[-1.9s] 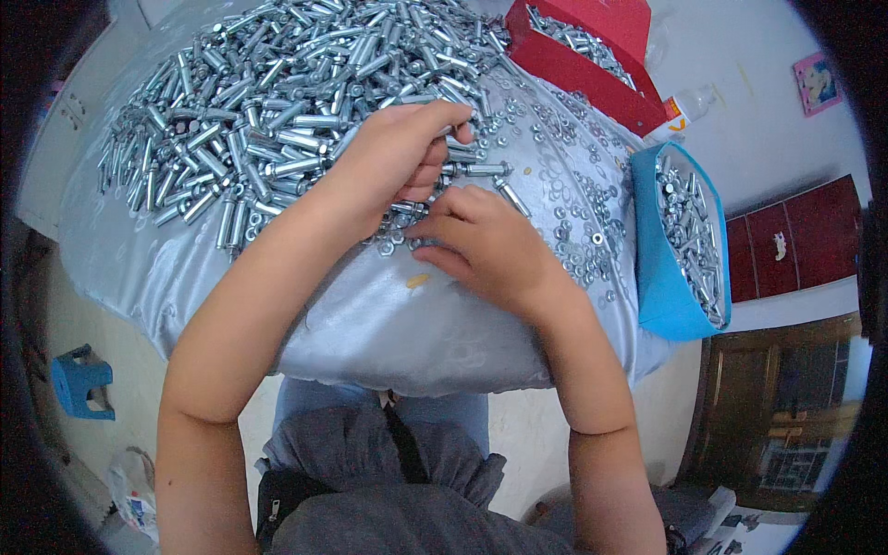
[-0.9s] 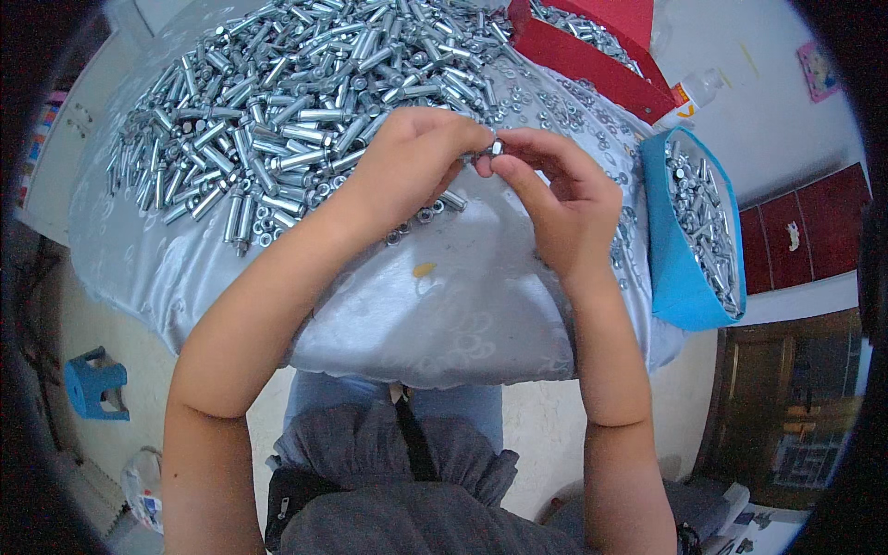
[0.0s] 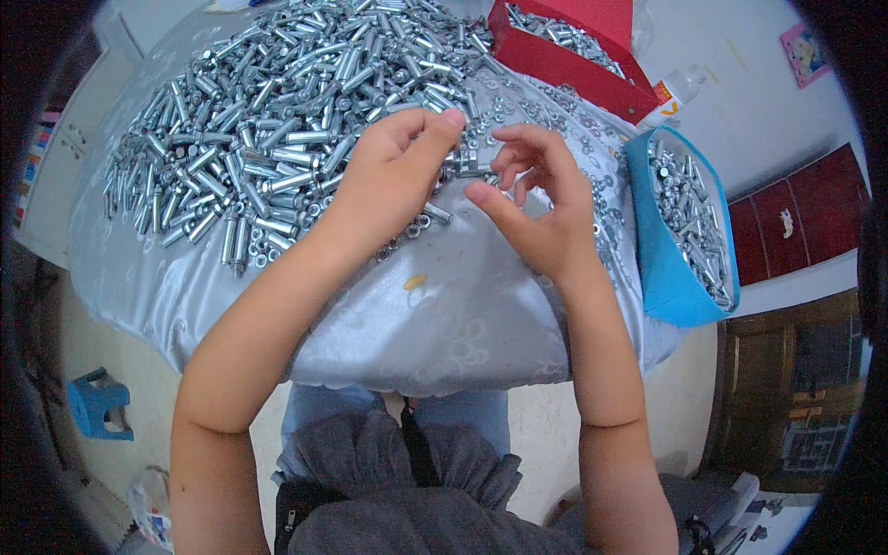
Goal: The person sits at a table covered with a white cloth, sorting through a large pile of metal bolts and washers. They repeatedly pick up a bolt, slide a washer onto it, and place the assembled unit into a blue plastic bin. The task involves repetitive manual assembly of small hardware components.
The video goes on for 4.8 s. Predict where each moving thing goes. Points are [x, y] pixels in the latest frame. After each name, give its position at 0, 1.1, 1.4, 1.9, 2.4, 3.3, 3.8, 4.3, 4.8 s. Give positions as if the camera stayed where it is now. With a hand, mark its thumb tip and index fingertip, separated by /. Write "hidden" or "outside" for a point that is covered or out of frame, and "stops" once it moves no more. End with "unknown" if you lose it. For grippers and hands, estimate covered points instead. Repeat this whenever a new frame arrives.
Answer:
silver sleeved anchor bolt: [450, 166] [460, 176] [458, 183] [460, 178] [452, 176] [479, 213] hidden hidden hidden
silver hex nut: [469, 164] [479, 177] [481, 183] [479, 180] [469, 176] [495, 220] hidden hidden hidden
left hand: [459, 117]/[454, 154] [463, 145]/[460, 179] [464, 145]/[462, 181] [467, 144]/[461, 181] [463, 145]/[456, 181] [489, 196]/[473, 224] [389, 92]/[441, 132] [489, 150]/[500, 206] [507, 167]/[506, 227]
right hand: [481, 179]/[492, 153] [490, 187]/[496, 153] [482, 196]/[487, 165] [491, 203]/[498, 175] [488, 202]/[496, 164] [513, 166]/[531, 154] [539, 138]/[550, 145] [505, 75]/[512, 74] [501, 59]/[504, 60]

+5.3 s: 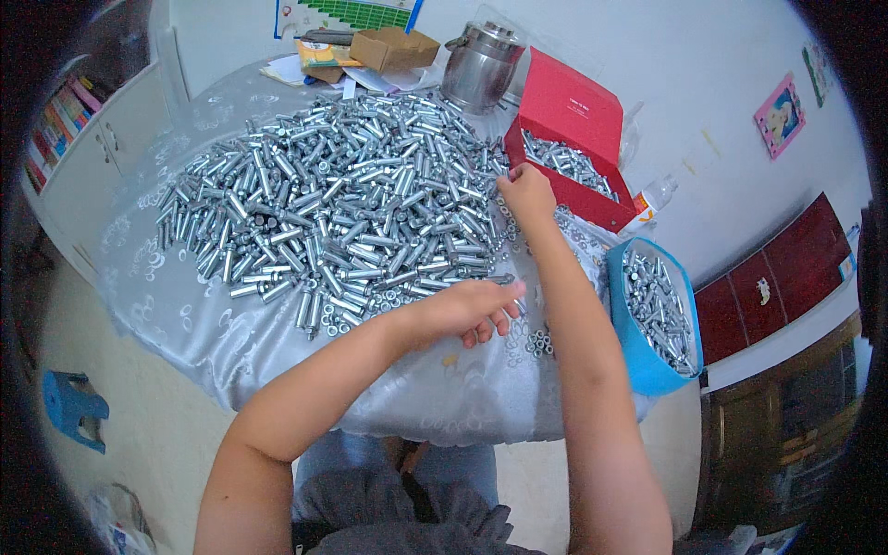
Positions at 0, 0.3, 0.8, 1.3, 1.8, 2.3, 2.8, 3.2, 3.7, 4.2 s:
silver metal anchor sleeve: hidden [544, 248] [552, 242] [553, 244] [525, 256] [525, 261] [514, 265] [515, 279] hidden hidden
silver threaded bolt: hidden hidden hidden hidden [358, 108] [486, 253] [492, 262] [533, 278] hidden hidden
left hand: [519, 287]/[511, 317] [506, 286]/[504, 283] [326, 175]/[321, 159] [319, 158]/[320, 156] [365, 114]/[358, 117] [491, 256]/[487, 254] [496, 270]/[494, 260] [510, 292]/[511, 271] [514, 273]/[502, 304] [516, 280]/[503, 312]
right hand: [503, 183]/[516, 180] [540, 246]/[542, 243] [553, 252]/[555, 242] [551, 251]/[553, 242] [529, 263]/[524, 251] [528, 269]/[521, 244] [526, 274]/[518, 256] [521, 286]/[519, 254] [513, 296]/[516, 288] [536, 290]/[537, 286]

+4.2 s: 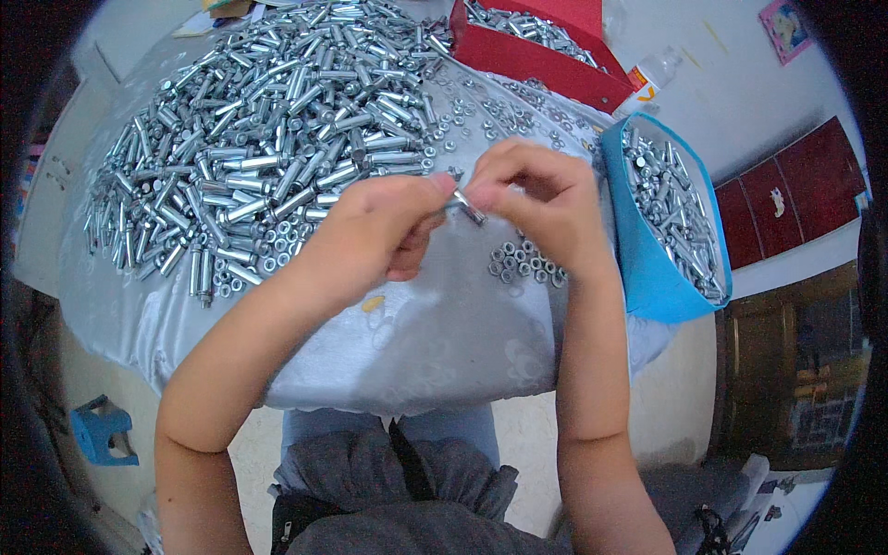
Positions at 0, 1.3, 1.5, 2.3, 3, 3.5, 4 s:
silver threaded bolt: hidden hidden hidden hidden [425, 194] [429, 208] [416, 178]
flat metal washer: hidden hidden [466, 171] [438, 193] [428, 192] [430, 208] [417, 186]
left hand: [441, 174]/[430, 227] [437, 169]/[423, 216] [440, 169]/[436, 212] [434, 180]/[432, 206] [422, 159]/[418, 187] [427, 169]/[425, 208] [407, 146]/[416, 182]
right hand: [482, 187]/[485, 180] [540, 159]/[542, 146] [479, 173]/[476, 155] [446, 189]/[438, 175] [440, 183]/[437, 170] [447, 189]/[437, 184] [437, 180]/[430, 172]

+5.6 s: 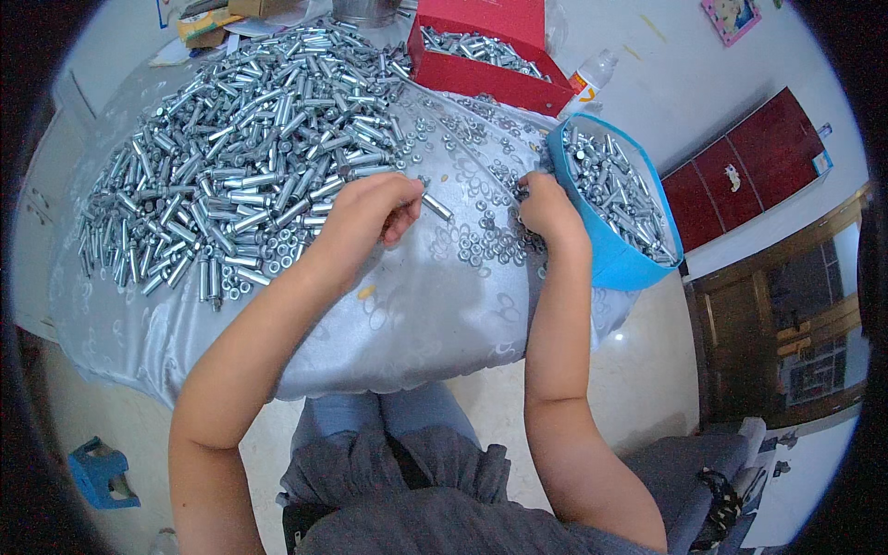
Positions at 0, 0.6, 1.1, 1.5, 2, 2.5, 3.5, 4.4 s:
small metal lock washer: hidden hidden [431, 191] [430, 194] [424, 198] [421, 203] [412, 200] hidden
right hand: [534, 201]/[528, 184] [524, 175]/[521, 165] [439, 196]/[431, 169] [439, 194]/[433, 170] [433, 203]/[427, 183] [432, 202]/[425, 193] [423, 198]/[416, 198] [472, 233]/[483, 222]

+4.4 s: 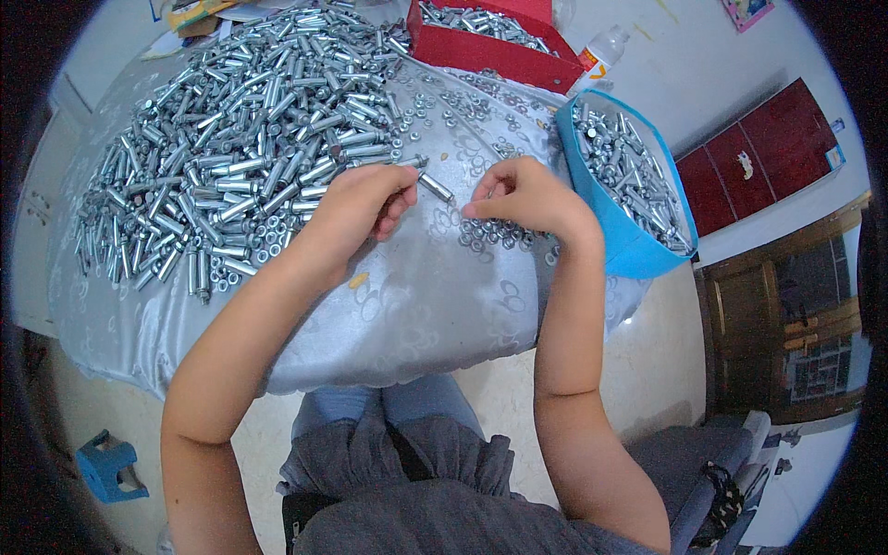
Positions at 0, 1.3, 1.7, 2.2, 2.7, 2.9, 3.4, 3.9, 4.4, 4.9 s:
silver metal anchor sleeve: hidden [409, 203] [405, 206] [398, 227] [399, 228] [388, 197] [380, 180] [383, 188] [392, 198] [390, 199]
silver threaded bolt: hidden [426, 196] [423, 200] [422, 225] [417, 232] [410, 194] [400, 172] [405, 183] [414, 194] [421, 194]
flat metal washer: hidden hidden hidden [418, 227] [413, 230] [404, 194] [394, 174] [401, 183] [409, 195] [407, 195]
small metal lock washer: hidden hidden hidden [421, 227] [417, 232] [407, 194] [397, 172] [404, 183] [412, 195] [410, 195]
silver hex nut: [465, 214] [433, 184] [430, 192] [431, 224] [424, 233] [412, 193] [406, 171] [411, 181] [420, 193] [415, 193]
left hand: [411, 169]/[404, 201] [420, 173]/[412, 214] [419, 178]/[408, 222] [409, 158]/[396, 254] [411, 160]/[401, 244] [394, 149]/[371, 220] [383, 136]/[356, 205] [388, 143]/[361, 209] [399, 146]/[366, 215] [397, 152]/[366, 219]
right hand: [474, 216]/[486, 203] [444, 197]/[448, 173] [438, 199]/[439, 178] [435, 230]/[428, 211] [435, 236]/[425, 215] [424, 197]/[413, 174] [415, 189]/[408, 167] [420, 192]/[418, 174] [424, 212]/[426, 185] [419, 209]/[429, 190]

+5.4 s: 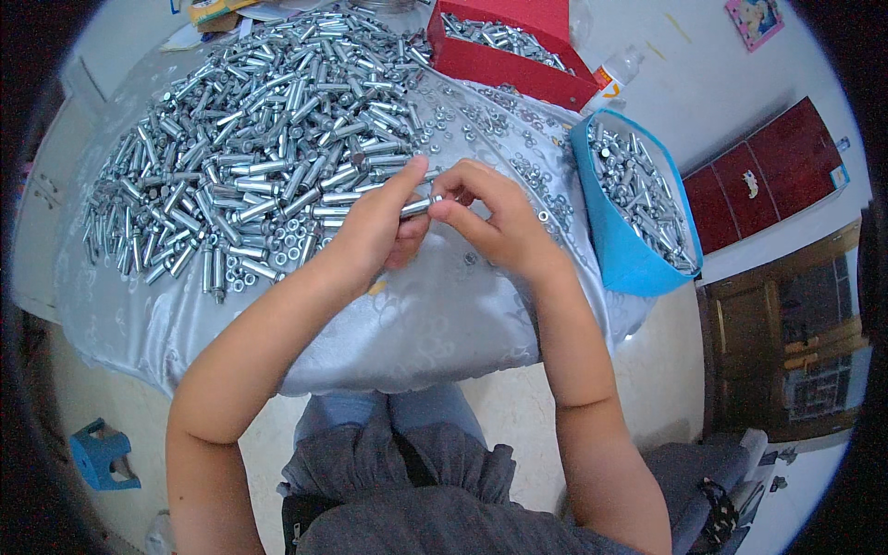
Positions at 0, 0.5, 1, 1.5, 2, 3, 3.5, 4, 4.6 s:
silver threaded bolt: [433, 203] [443, 263] [454, 330] [464, 396] hidden hidden hidden hidden hidden
silver metal anchor sleeve: hidden hidden hidden hidden hidden hidden [431, 91] [518, 127] [494, 127]
left hand: [419, 164]/[413, 226] [436, 200]/[412, 223] [448, 208]/[433, 211] [467, 366]/[458, 363] [368, 117]/[463, 191] [468, 195]/[472, 237] [439, 163]/[439, 178] [258, 94]/[237, 75] [237, 100]/[228, 90]
right hand: [436, 212]/[441, 198] [440, 193]/[434, 219] [442, 192]/[439, 228] [481, 137]/[495, 184] [488, 136]/[492, 179] [425, 73]/[422, 70] [430, 106]/[434, 83] [506, 134]/[521, 124] [482, 137]/[496, 125]

